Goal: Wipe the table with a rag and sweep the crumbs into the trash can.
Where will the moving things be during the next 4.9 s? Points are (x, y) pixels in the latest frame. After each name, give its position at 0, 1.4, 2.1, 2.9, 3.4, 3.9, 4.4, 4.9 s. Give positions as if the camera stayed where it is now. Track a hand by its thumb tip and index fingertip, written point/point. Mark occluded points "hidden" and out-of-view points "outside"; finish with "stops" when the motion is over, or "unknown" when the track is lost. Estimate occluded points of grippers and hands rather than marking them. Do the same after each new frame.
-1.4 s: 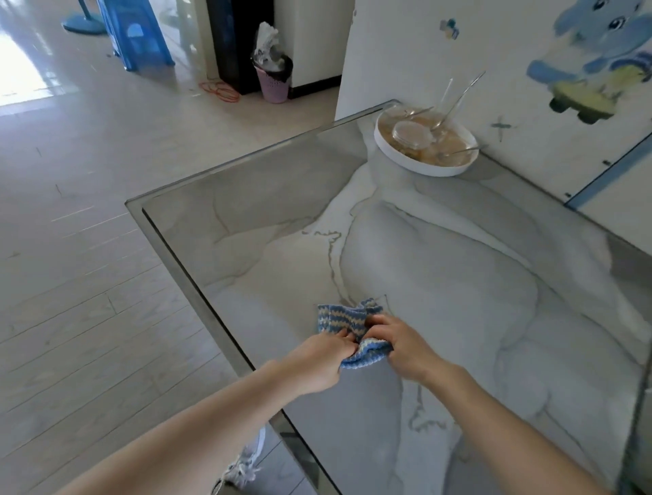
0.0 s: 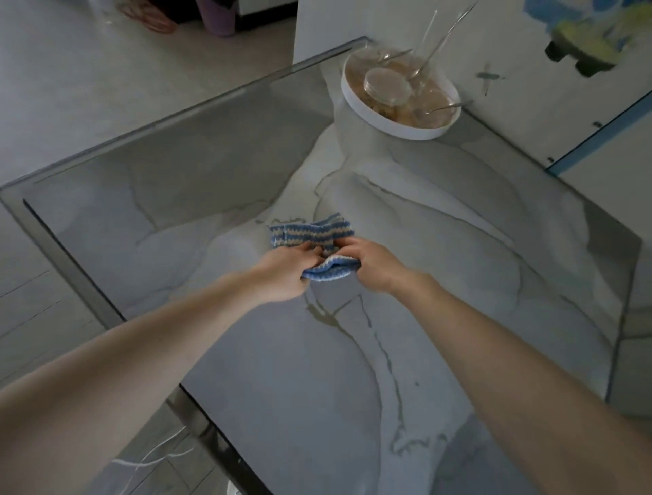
blue and white striped rag: (316, 245) (211, 259) (232, 352) outside (571, 446) (508, 356) (529, 469) (493, 480)
left hand: (310, 270)/(329, 256) (155, 268)/(193, 243) (230, 401)/(247, 368) outside (548, 445)/(576, 433) (494, 378)/(506, 364) (507, 492)/(509, 488) (449, 491)/(488, 466)
right hand: (349, 267)/(325, 263) (241, 262)/(217, 247) (275, 365)/(249, 362) outside/(470, 494) (610, 426)/(597, 439) (542, 392)/(512, 366) outside outside/(491, 459)

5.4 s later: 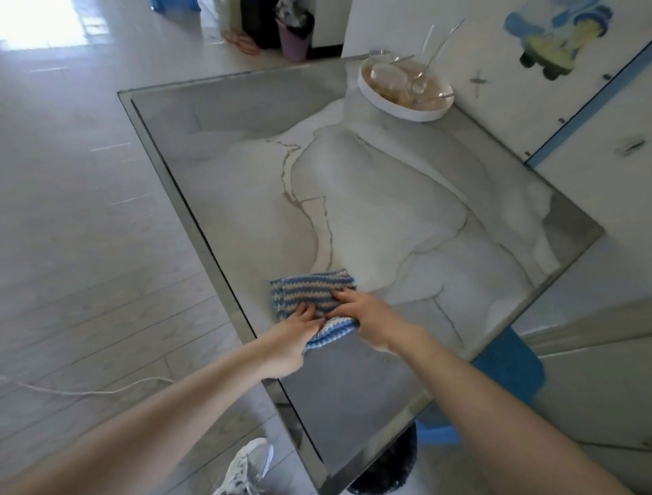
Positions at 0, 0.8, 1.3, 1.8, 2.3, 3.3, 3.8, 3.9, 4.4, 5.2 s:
blue and white striped rag: (316, 302) (450, 414) (498, 364) (435, 355) (490, 420) (377, 426) (485, 469) (491, 463) (525, 406) (471, 364)
left hand: (299, 335)/(330, 299) (446, 440)/(469, 425) (487, 367)/(520, 364) (408, 371)/(435, 351) (479, 444)/(496, 422) (353, 467)/(387, 421) (458, 446)/(475, 440) (472, 424)/(495, 417) (409, 419)/(407, 346) (401, 345)/(411, 345)
right hand: (343, 316)/(322, 305) (503, 438)/(462, 418) (536, 388)/(499, 370) (470, 386)/(434, 364) (541, 458)/(498, 426) (404, 439)/(371, 425) (508, 480)/(486, 469) (503, 466)/(519, 474) (534, 409)/(533, 400) (451, 368)/(435, 339)

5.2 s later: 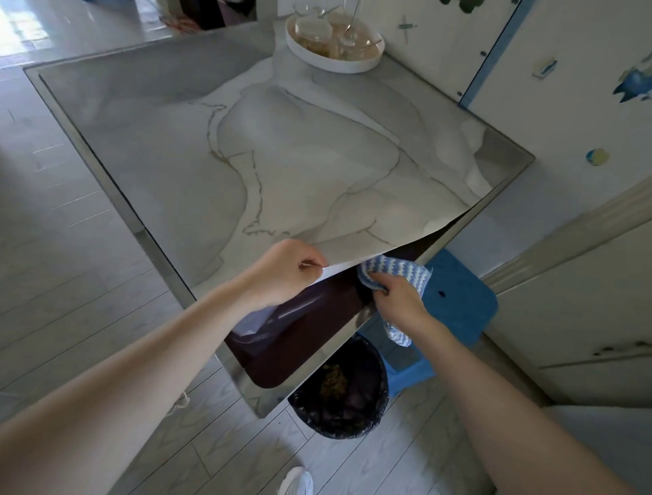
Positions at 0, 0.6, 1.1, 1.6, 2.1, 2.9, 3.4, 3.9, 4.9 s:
blue and white striped rag: (399, 284) (318, 304) (259, 334) (364, 333) (387, 364) (376, 344) (361, 341) (396, 407) (338, 371)
grey marble-patterned table mat: (281, 154) (282, 154) (282, 152) (281, 153) (278, 153) (278, 152) (279, 152) (258, 159) (258, 159)
left hand: (315, 264)/(328, 265) (314, 263)/(326, 271) (315, 262)/(324, 268) (318, 271)/(328, 271) (325, 323)/(323, 340) (316, 290)/(321, 294) (320, 312)/(321, 322) (383, 373)/(386, 358) (319, 368)/(322, 370)
right hand: (381, 289)/(368, 268) (270, 333)/(271, 329) (246, 366)/(261, 377) (357, 358)/(375, 365) (396, 335)/(390, 338) (382, 312)/(376, 303) (363, 346)/(351, 347) (389, 376)/(383, 367) (368, 370)/(365, 365)

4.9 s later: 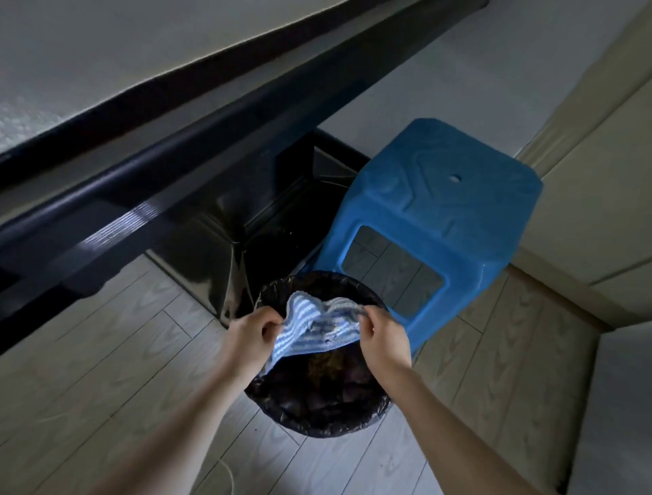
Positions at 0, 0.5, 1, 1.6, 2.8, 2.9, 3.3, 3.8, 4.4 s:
blue and white striped rag: (314, 326) (332, 342) (469, 342) hidden hidden hidden hidden hidden outside
left hand: (280, 325)/(286, 328) (306, 320)/(320, 322) (500, 257)/(469, 279) unknown
right hand: (363, 313)/(358, 309) (351, 318)/(354, 317) (528, 322)/(441, 280) unknown

